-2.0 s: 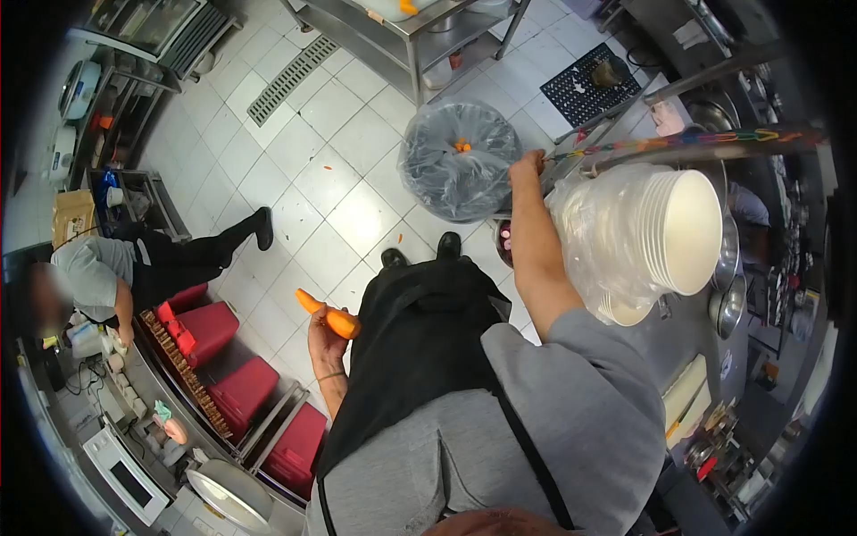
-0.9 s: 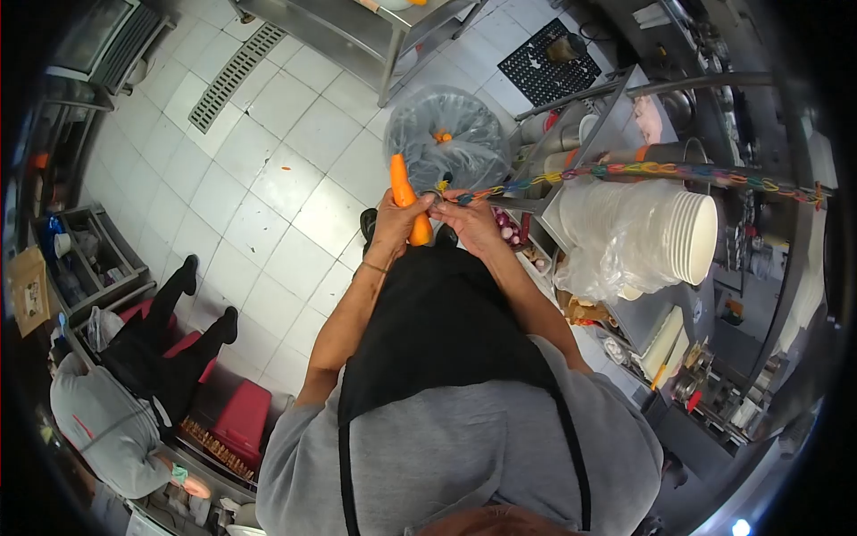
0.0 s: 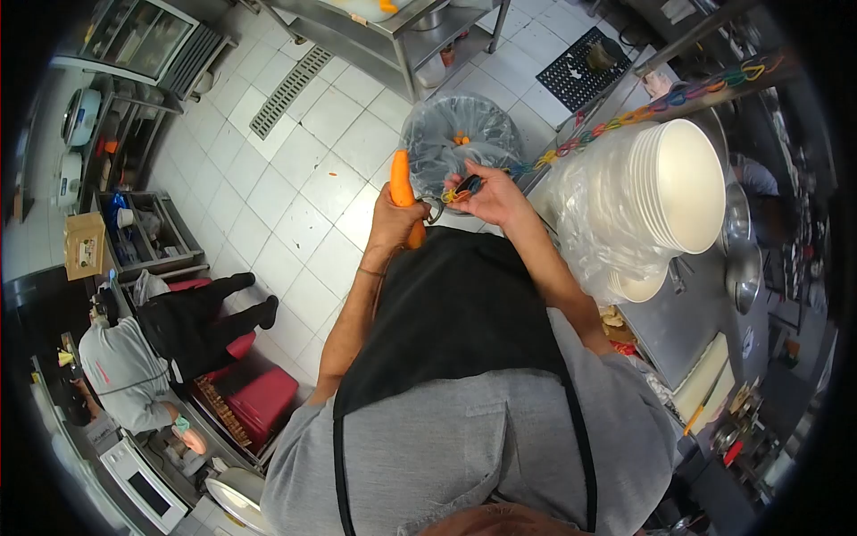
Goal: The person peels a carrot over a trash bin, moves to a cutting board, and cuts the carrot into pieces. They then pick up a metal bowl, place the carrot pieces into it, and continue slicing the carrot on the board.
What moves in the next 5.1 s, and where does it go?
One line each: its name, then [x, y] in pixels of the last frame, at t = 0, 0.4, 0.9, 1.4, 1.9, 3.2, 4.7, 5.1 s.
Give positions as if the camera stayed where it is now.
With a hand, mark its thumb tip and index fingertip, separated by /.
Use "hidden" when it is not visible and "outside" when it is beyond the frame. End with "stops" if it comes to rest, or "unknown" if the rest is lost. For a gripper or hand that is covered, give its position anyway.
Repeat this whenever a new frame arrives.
carrot: [406, 198] [424, 189] [448, 173] [443, 184] [420, 205] [425, 193] [434, 178] [445, 189]
peeler on a colorful chain: [447, 198] [464, 184] [464, 173] [463, 165] [456, 144] [457, 150] [458, 153] [467, 159]
left hand: [430, 203]/[415, 188] [410, 169]/[430, 176] [435, 156]/[454, 163] [430, 164]/[449, 175] [405, 189]/[426, 201] [413, 178]/[432, 190] [423, 164]/[438, 170] [437, 169]/[452, 181]
right hand: [467, 162]/[464, 165] [475, 147]/[474, 150] [463, 133]/[460, 145] [465, 132]/[461, 138] [468, 125]/[466, 133] [462, 127]/[459, 129] [457, 132]/[455, 138] [472, 128]/[466, 132]

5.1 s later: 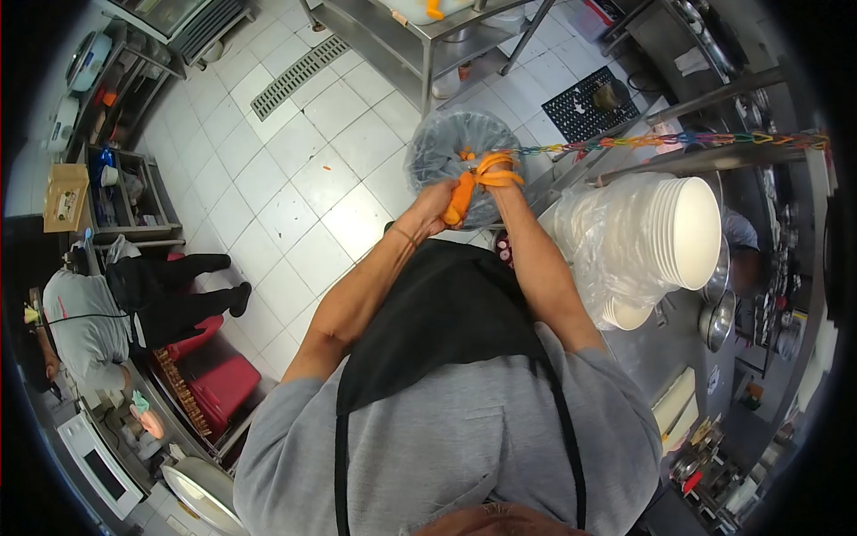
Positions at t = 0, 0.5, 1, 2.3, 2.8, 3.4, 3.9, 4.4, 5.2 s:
carrot: [459, 201] [445, 195] [457, 198] [458, 192] [464, 177] [437, 189] [460, 176] [431, 179] [447, 183]
peeler on a colorful chain: [477, 176] [472, 167] [475, 175] [482, 161] [471, 178] [478, 163] [469, 175] [474, 158] [470, 156]
left hand: [456, 180]/[467, 195] [441, 176]/[452, 185] [454, 176]/[464, 190] [454, 176]/[463, 186] [463, 161]/[474, 173] [435, 172]/[443, 186] [460, 160]/[469, 171] [429, 167]/[440, 179] [442, 168]/[453, 184]
right hand: [487, 147]/[480, 149] [483, 148]/[475, 150] [472, 153]/[464, 155] [474, 160]/[494, 150] [458, 159]/[468, 161] [476, 163]/[487, 159] [459, 162]/[468, 160] [473, 158]/[480, 152] [468, 138]/[466, 143]

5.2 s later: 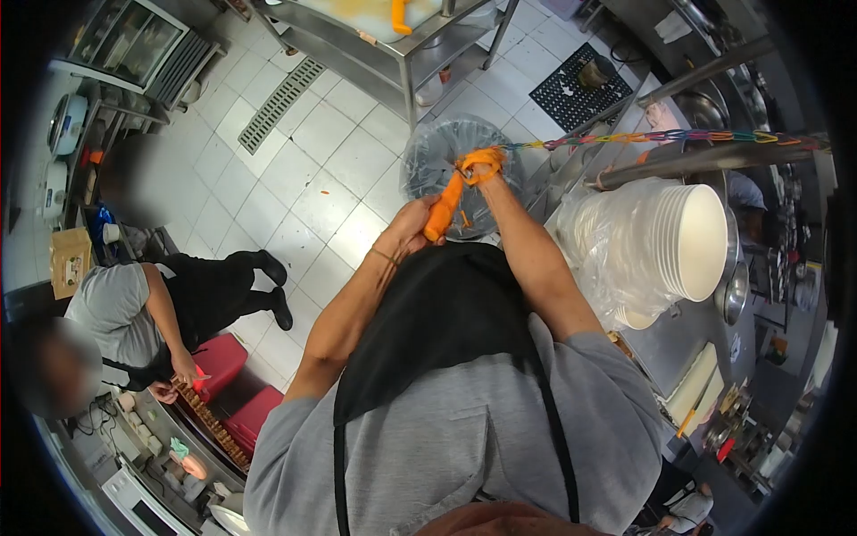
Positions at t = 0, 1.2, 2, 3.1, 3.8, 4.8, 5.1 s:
carrot: [445, 209] [455, 208] [453, 188] [448, 190] [435, 203] [434, 185] [440, 191]
peeler on a colorful chain: [465, 167] [487, 167] [469, 186] [461, 180] [469, 169] [455, 168] [454, 171]
left hand: [437, 195]/[450, 208] [452, 189]/[462, 200] [446, 176]/[460, 185] [444, 175]/[455, 185] [430, 188]/[443, 199] [423, 174]/[438, 184] [433, 172]/[445, 180]
right hand: [459, 149]/[458, 155] [490, 142]/[486, 142] [459, 174]/[466, 165] [469, 150]/[458, 151] [490, 143]/[477, 141] [463, 144]/[456, 147] [463, 141]/[458, 147]

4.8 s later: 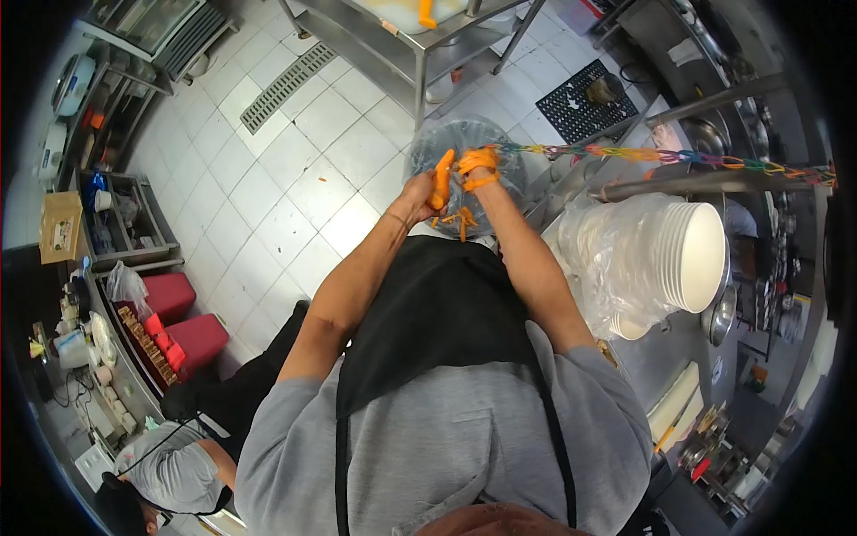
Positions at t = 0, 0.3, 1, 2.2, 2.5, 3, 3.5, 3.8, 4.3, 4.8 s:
carrot: [441, 180] [446, 186] [447, 194] [449, 192] [443, 195] [451, 193] [444, 189] [446, 195] [445, 205] [447, 209]
left hand: [431, 167]/[445, 179] [441, 166]/[452, 176] [446, 171]/[456, 179] [451, 210]/[445, 198] [445, 213]/[430, 200] [440, 209]/[433, 190] [447, 203]/[433, 190] [447, 211]/[435, 193] [459, 209]/[456, 207] [463, 212]/[459, 212]
right hand: [470, 143]/[462, 145] [470, 141]/[465, 146] [475, 139]/[469, 145] [475, 145]/[478, 145] [486, 145]/[488, 144] [461, 149]/[469, 141] [471, 143]/[476, 144] [465, 153]/[468, 149] stops

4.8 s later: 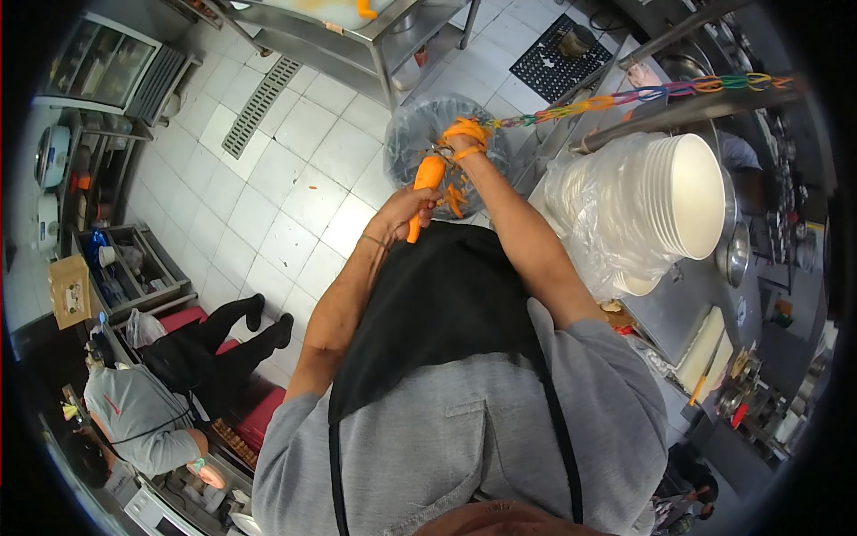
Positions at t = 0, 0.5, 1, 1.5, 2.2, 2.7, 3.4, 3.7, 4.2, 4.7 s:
carrot: [423, 193] [428, 192] [424, 199] [415, 192] [413, 196] [417, 201] [331, 303] [336, 302] [325, 263] [313, 259]
peeler on a colorful chain: [443, 147] [452, 147] [457, 149] [449, 150] [456, 150] [457, 166] [476, 159] [500, 167] hidden hidden
left hand: [439, 193]/[436, 194] [434, 179]/[437, 188] [429, 185]/[436, 196] [407, 172]/[434, 187] [423, 195]/[429, 195] [427, 216]/[427, 195] [339, 297]/[338, 301] [344, 296]/[344, 301] [333, 265]/[330, 265] [322, 261]/[320, 263]
right hand: [438, 126]/[439, 125] [457, 120]/[450, 124] [456, 127]/[461, 129] [443, 127]/[448, 124] [457, 121]/[458, 126] [442, 139]/[439, 142] [463, 147]/[473, 153] [484, 162]/[497, 148] [502, 152]/[508, 148] [498, 164]/[507, 159]

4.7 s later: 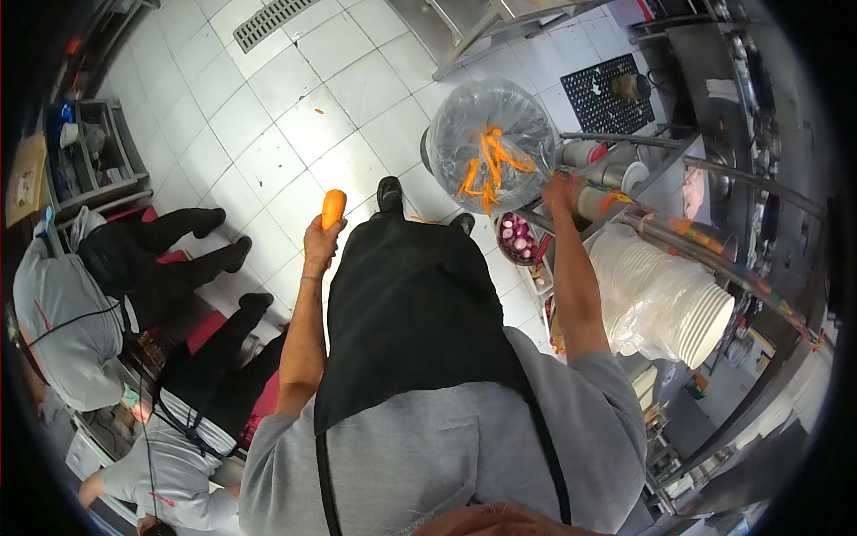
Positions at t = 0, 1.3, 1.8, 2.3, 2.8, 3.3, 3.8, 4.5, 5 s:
carrot: [332, 214] [426, 211] [482, 324] [565, 381] [595, 381] [503, 401] [383, 376] [296, 275] [310, 64]
left hand: [344, 221]/[336, 221] [425, 229]/[422, 213] [477, 333]/[496, 307] [564, 385]/[584, 365] [596, 384]/[610, 366] [507, 403]/[500, 382] [373, 379]/[372, 362] [280, 288]/[266, 248] [294, 64]/[276, 46]
right hand: [547, 185]/[554, 183] [464, 274]/[465, 267] [479, 361]/[476, 360] [462, 382]/[462, 382] [579, 399]/[579, 393] [529, 367]/[529, 359] [488, 324]/[486, 312] [442, 233]/[444, 222] [509, 41]/[511, 30]

